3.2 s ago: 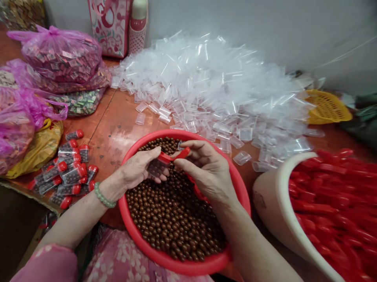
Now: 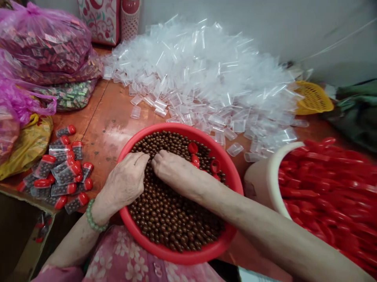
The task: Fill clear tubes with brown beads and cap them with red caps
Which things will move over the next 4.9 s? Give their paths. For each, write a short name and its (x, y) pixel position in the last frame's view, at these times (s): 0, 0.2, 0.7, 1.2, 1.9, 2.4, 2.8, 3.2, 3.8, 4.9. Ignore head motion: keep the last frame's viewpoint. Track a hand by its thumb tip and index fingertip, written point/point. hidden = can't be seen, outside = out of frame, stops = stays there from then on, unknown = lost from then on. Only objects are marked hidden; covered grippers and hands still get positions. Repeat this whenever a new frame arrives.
clear plastic tube: (175, 156) (172, 160) (163, 173) (161, 173) (167, 174) (172, 166) (168, 161) (158, 159) (150, 153) (163, 167)
red cap: hidden hidden hidden hidden hidden (197, 163) (214, 146) (187, 153) (181, 155) (181, 154)
left hand: (141, 167)/(151, 159) (140, 168)/(151, 159) (162, 183)/(166, 155) (169, 183)/(169, 177) (172, 183)/(178, 172) (180, 178)/(180, 166) (180, 173)/(174, 165) (177, 168)/(170, 162) (170, 160)/(162, 153) (176, 176)/(169, 173)
right hand: (161, 164)/(157, 167) (160, 175)/(148, 177) (163, 185)/(152, 168) (166, 182)/(154, 161) (212, 157)/(204, 150) (193, 165)/(196, 167) (221, 142)/(215, 138) (191, 148)/(180, 143) (180, 157)/(172, 145) (178, 158)/(184, 149)

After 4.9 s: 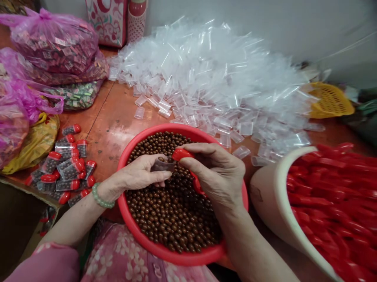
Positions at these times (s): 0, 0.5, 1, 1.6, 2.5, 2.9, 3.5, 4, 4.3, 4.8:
clear plastic tube: (163, 166) (162, 165) (162, 165) (160, 160) (160, 162) (160, 161) (162, 162) (161, 159) (160, 158) (159, 161)
red cap: (181, 154) (181, 157) (176, 155) (184, 145) (164, 147) (163, 149) (169, 150) (178, 151) (179, 143) (159, 150)
left hand: (176, 175)/(170, 172) (171, 174)/(167, 173) (173, 174)/(168, 173) (169, 181)/(174, 166) (171, 181)/(168, 173) (172, 176)/(166, 174) (171, 176)/(167, 172) (172, 172)/(168, 165) (173, 170)/(170, 163) (169, 173)/(167, 171)
right hand: (179, 158)/(185, 149) (182, 161)/(181, 154) (177, 159)/(176, 152) (185, 147)/(188, 138) (165, 149)/(166, 142) (165, 152)/(162, 147) (173, 151)/(170, 145) (180, 153)/(176, 149) (180, 143)/(182, 136) (165, 150)/(162, 146)

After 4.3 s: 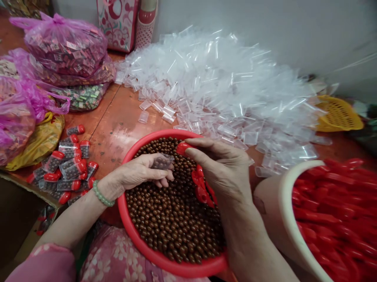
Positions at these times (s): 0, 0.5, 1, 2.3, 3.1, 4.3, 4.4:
clear plastic tube: (163, 163) (161, 165) (160, 163) (156, 180) (96, 138) stops
red cap: (183, 149) (163, 155) (162, 154) (157, 168) (100, 145) stops
left hand: (176, 176)/(173, 168) (172, 179)/(170, 177) (170, 173)/(168, 179) unknown
right hand: (185, 150)/(187, 142) (169, 156)/(166, 152) (152, 173)/(155, 148) (147, 183)/(148, 158) (183, 163)/(182, 155) (193, 155)/(190, 150) (202, 152)/(198, 148)

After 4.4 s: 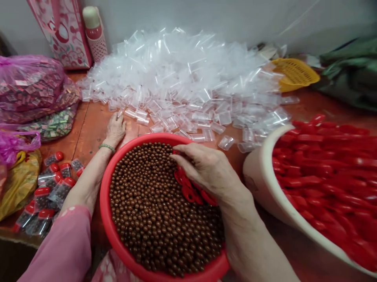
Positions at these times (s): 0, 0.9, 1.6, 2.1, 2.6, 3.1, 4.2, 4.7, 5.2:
clear plastic tube: hidden (159, 167) (155, 176) (153, 180) (157, 182) (160, 176) (170, 174) (160, 178) (164, 179)
clear plastic tube: hidden (150, 181) (136, 174) (138, 176) (139, 178) (139, 180) hidden (167, 193) (167, 193)
left hand: (124, 123)/(125, 119) (150, 186)/(150, 179) (135, 179)/(145, 164) (129, 174)/(143, 167) (121, 186)/(138, 179) (130, 185)/(137, 181) (155, 200)/(163, 191) (129, 180)/(134, 176) unknown
right hand: (173, 157)/(169, 152) (156, 184)/(146, 164) (158, 163)/(156, 166) (156, 192)/(140, 180) (159, 192)/(144, 178) (160, 189)/(147, 173) (167, 183)/(165, 167) (162, 185)/(159, 169) (166, 188)/(164, 173)

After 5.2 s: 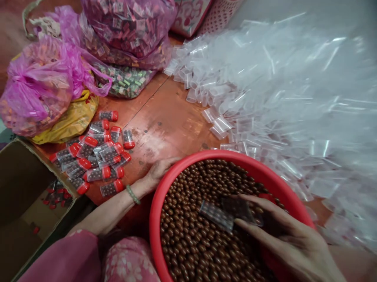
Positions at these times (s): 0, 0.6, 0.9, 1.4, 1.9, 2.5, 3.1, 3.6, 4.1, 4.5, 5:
clear plastic tube: (242, 210) (262, 227) (263, 226) (270, 218) (305, 232) (287, 219) hidden hidden hidden hidden hidden
clear plastic tube: (217, 216) (217, 216) (217, 216) (217, 216) (246, 226) (256, 209) (302, 224) (302, 237) (289, 226) (283, 219) (276, 221)
right hand: (233, 219)/(232, 199) (255, 236)/(254, 214) (254, 232)/(254, 213) (263, 228)/(267, 202) (294, 241)/(298, 206) (274, 224)/(279, 203) (248, 215)/(240, 190) (311, 277)/(326, 210) (307, 272)/(331, 195) outside/(372, 226) (287, 234)/(282, 236)

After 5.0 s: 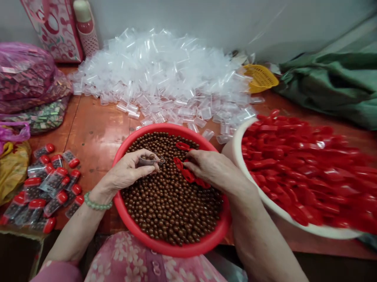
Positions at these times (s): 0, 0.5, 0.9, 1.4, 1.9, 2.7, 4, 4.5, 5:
clear plastic tube: (148, 161) (147, 165) (150, 170) (147, 165) (147, 164) (145, 166) (147, 169) (148, 170) (145, 170)
red cap: hidden (192, 149) (150, 157) (159, 161) (163, 163) (143, 157) (147, 162) (148, 164) (143, 164)
left hand: (160, 170)/(159, 163) (158, 175)/(160, 169) (161, 181)/(162, 173) (159, 176)/(156, 168) (156, 171)/(154, 164) (157, 177)/(156, 168) (154, 178)/(158, 172) stops
right hand: (186, 161)/(188, 163) (195, 144)/(191, 140) (155, 159)/(146, 154) (162, 162)/(153, 161) (167, 163)/(159, 164) (150, 157)/(141, 156) (149, 165)/(145, 162) (150, 167)/(145, 163) (147, 167)/(142, 167)

